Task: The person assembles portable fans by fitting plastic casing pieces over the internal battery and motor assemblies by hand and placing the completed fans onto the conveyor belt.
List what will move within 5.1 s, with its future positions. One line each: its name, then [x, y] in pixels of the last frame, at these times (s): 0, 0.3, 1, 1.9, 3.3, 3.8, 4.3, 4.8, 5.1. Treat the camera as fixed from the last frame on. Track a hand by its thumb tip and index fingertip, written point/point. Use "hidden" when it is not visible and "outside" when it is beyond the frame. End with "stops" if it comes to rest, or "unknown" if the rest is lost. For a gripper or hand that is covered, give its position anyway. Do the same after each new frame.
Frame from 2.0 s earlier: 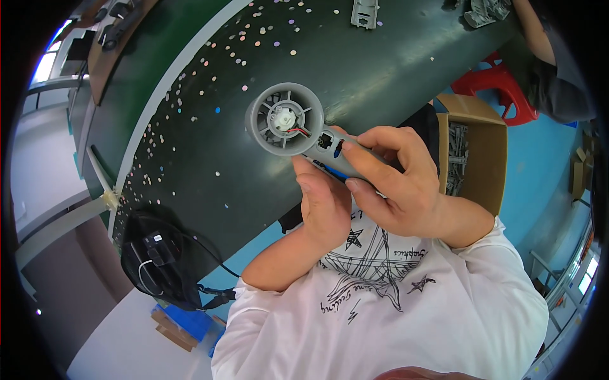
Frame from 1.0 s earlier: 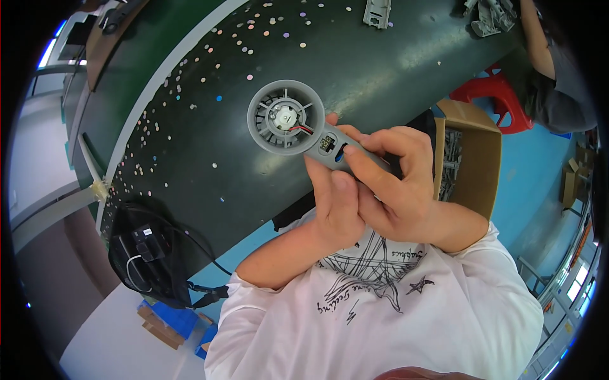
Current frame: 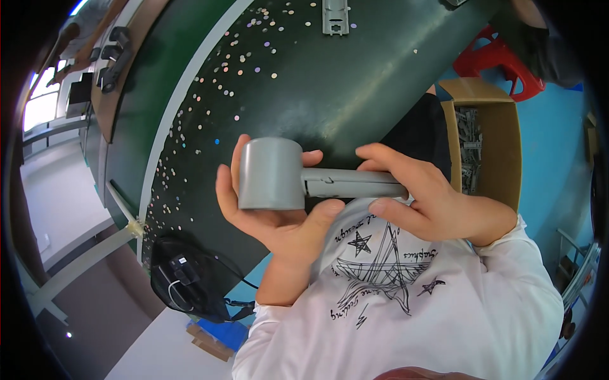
gray handheld fan: [304, 179] [311, 196] [268, 108] hidden hidden hidden hidden hidden hidden
gray plastic handle cover: [354, 190] [355, 204] [311, 116] hidden hidden hidden hidden hidden hidden
gray fan with blue battery: hidden hidden hidden hidden hidden hidden hidden [244, 5] [245, 143]
left hand: [340, 202]/[213, 166] [348, 207]/[223, 187] [288, 106]/[210, 93] [202, 59]/[223, 54] [134, 37]/[128, 40] [179, 54]/[195, 59] [265, 91]/[280, 94] [247, 55]/[277, 40] [236, 147]/[259, 115]
right hand: [378, 200]/[365, 161] [373, 215]/[365, 178] [334, 123]/[318, 98] [151, 14]/[157, 8] unknown

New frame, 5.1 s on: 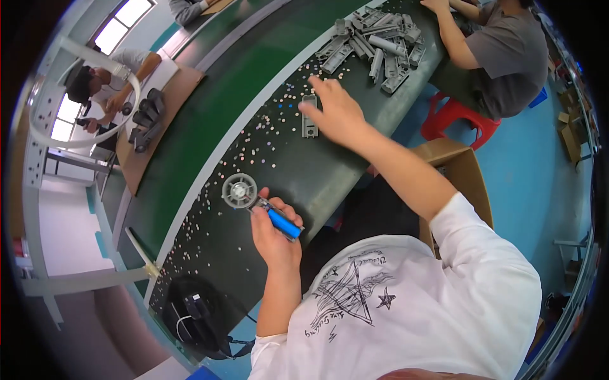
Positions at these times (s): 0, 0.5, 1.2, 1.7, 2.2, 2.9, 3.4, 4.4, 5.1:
gray plastic handle cover: [309, 116] [294, 155] [340, 185] [314, 159] stops
gray fan with blue battery: [259, 204] [267, 229] [263, 235] [281, 230] [300, 223] [305, 227] [312, 230] [319, 230] [321, 233]
left hand: [250, 210]/[263, 192] [255, 232]/[277, 210] [284, 235]/[298, 217] [301, 235]/[312, 223] [310, 233]/[320, 217] [306, 236]/[320, 226] [321, 234]/[338, 238] [318, 238]/[334, 231] [318, 246]/[334, 227]
right hand: [303, 114]/[311, 91] [306, 167]/[298, 157] [334, 196]/[325, 195] [328, 219]/[321, 202] [319, 222]/[317, 215] [327, 229]/[320, 222] [333, 233]/[327, 228] [340, 244]/[329, 232] [345, 245]/[332, 235]

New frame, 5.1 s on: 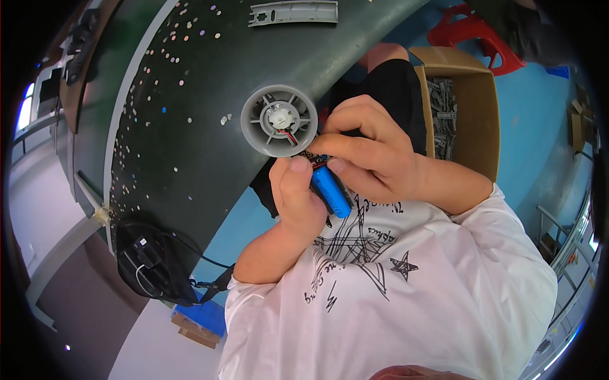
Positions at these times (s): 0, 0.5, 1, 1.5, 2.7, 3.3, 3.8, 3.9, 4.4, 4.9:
gray plastic handle cover: [293, 13] [293, 13] [293, 13] [298, 26] [334, 127] [333, 131] [315, 136] [312, 144] [333, 153] [342, 155]
gray fan with blue battery: [298, 149] [302, 148] [290, 130] [277, 137] [283, 126] [286, 123] [270, 123] [264, 131] [272, 139] [294, 142]
left hand: [292, 160]/[321, 127] [285, 152]/[331, 151] [277, 141]/[322, 135] [270, 148]/[317, 134] [273, 137]/[296, 106] [295, 153]/[294, 99] [283, 143]/[302, 102] [279, 146]/[299, 105] [305, 168]/[187, 122] [331, 158]/[214, 128]
right hand: [339, 162]/[318, 144] [347, 161]/[325, 144] [345, 126]/[326, 92] [309, 3]/outside [364, 145]/[339, 119] [364, 147]/[338, 119] [348, 163]/[327, 128] [359, 163]/[344, 111] [363, 169]/[346, 129] [350, 166]/[346, 127]

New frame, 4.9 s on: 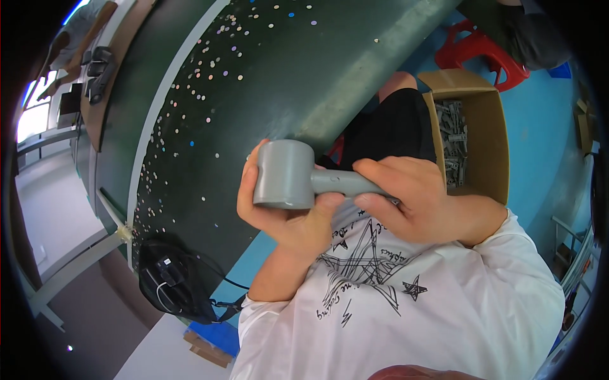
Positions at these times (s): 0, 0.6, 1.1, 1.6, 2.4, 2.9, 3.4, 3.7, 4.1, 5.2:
gray plastic handle cover: [354, 189] [259, 94] hidden hidden hidden hidden hidden hidden hidden hidden
gray fan with blue battery: [312, 179] [227, 97] [128, 14] hidden hidden hidden hidden hidden hidden hidden
gray handheld fan: hidden outside outside outside [111, 43] [111, 43] [111, 43] [111, 43] hidden hidden
gray fan with blue battery: hidden hidden hidden hidden [181, 23] [223, 136] [207, 180] [213, 185] [227, 191] [235, 194]
gray plastic handle cover: hidden hidden hidden hidden hidden [302, 25] [300, 35] [301, 36] [338, 134] [313, 166]
left hand: [344, 193]/[243, 166] [244, 109]/[169, 96] [247, 47]/[259, 56] [240, 50]/[255, 59] [197, 57]/[218, 47] [240, 137]/[262, 123] [215, 175]/[251, 137] [243, 176]/[263, 134] [280, 184]/[277, 145] [246, 203]/[277, 137]
right hand: [361, 199]/[357, 164] [286, 97]/[260, 71] outside outside [212, 45]/[211, 41] [316, 56]/[304, 41] [331, 22]/[323, 9] [316, 54]/[304, 28] [374, 149]/[330, 123] [349, 185]/[321, 161]

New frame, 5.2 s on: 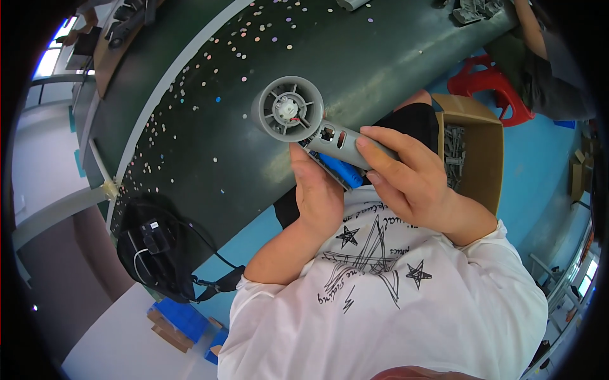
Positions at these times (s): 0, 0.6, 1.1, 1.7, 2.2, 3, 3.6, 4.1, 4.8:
gray fan with blue battery: [309, 138] [316, 133] [313, 137] [326, 149] [331, 70] [142, 23] hidden hidden hidden
gray plastic handle cover: [350, 146] [352, 151] [347, 164] [361, 167] [370, 85] hidden hidden hidden hidden
left hand: [280, 166]/[315, 113] [332, 157]/[319, 115] [317, 154]/[334, 108] [356, 172]/[255, 123] [332, 91]/[255, 58] [340, 71]/[335, 65] [320, 70]/[328, 77] [307, 77]/[313, 84] [331, 63]/[334, 67]
right hand: [378, 172]/[363, 141] [369, 177]/[354, 152] [371, 185]/[355, 155] [380, 189]/[380, 151] [388, 85]/[372, 60] [149, 7]/[153, 3] unknown

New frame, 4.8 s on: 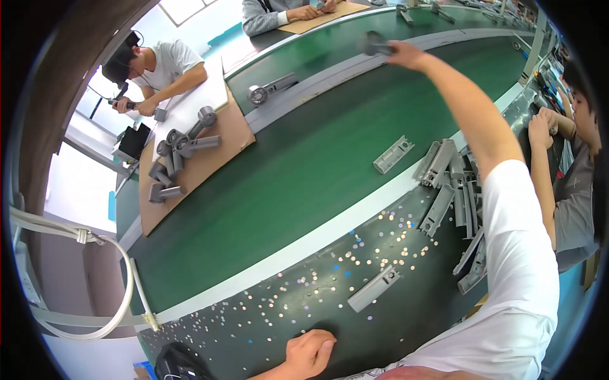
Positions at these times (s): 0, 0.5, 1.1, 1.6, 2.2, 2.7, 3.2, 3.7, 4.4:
gray plastic handle cover: [374, 288] [374, 288] [374, 288] [372, 290] [369, 293] [320, 308] stops
gray handheld fan: [268, 90] [243, 98] [216, 108] hidden hidden hidden hidden hidden hidden
gray fan with blue battery: [383, 47] [305, 57] [210, 90] [190, 242] [304, 368] outside outside outside outside
gray plastic handle cover: [393, 154] [393, 154] [393, 154] [393, 154] [393, 154] [336, 150] [382, 208] [414, 268] [373, 374]
left hand: [330, 339]/[332, 340] [345, 336]/[343, 335] [350, 331]/[344, 331] [315, 317]/[321, 308] [306, 357]/[314, 349] [271, 377]/[282, 367] outside/[283, 373] outside outside
right hand: [385, 63]/[387, 56] [280, 83]/[277, 77] [230, 97]/[230, 85] [224, 220]/[227, 206] [368, 300]/[370, 284] [310, 238]/[311, 210] [390, 266]/[379, 249] [406, 319]/[418, 305] outside

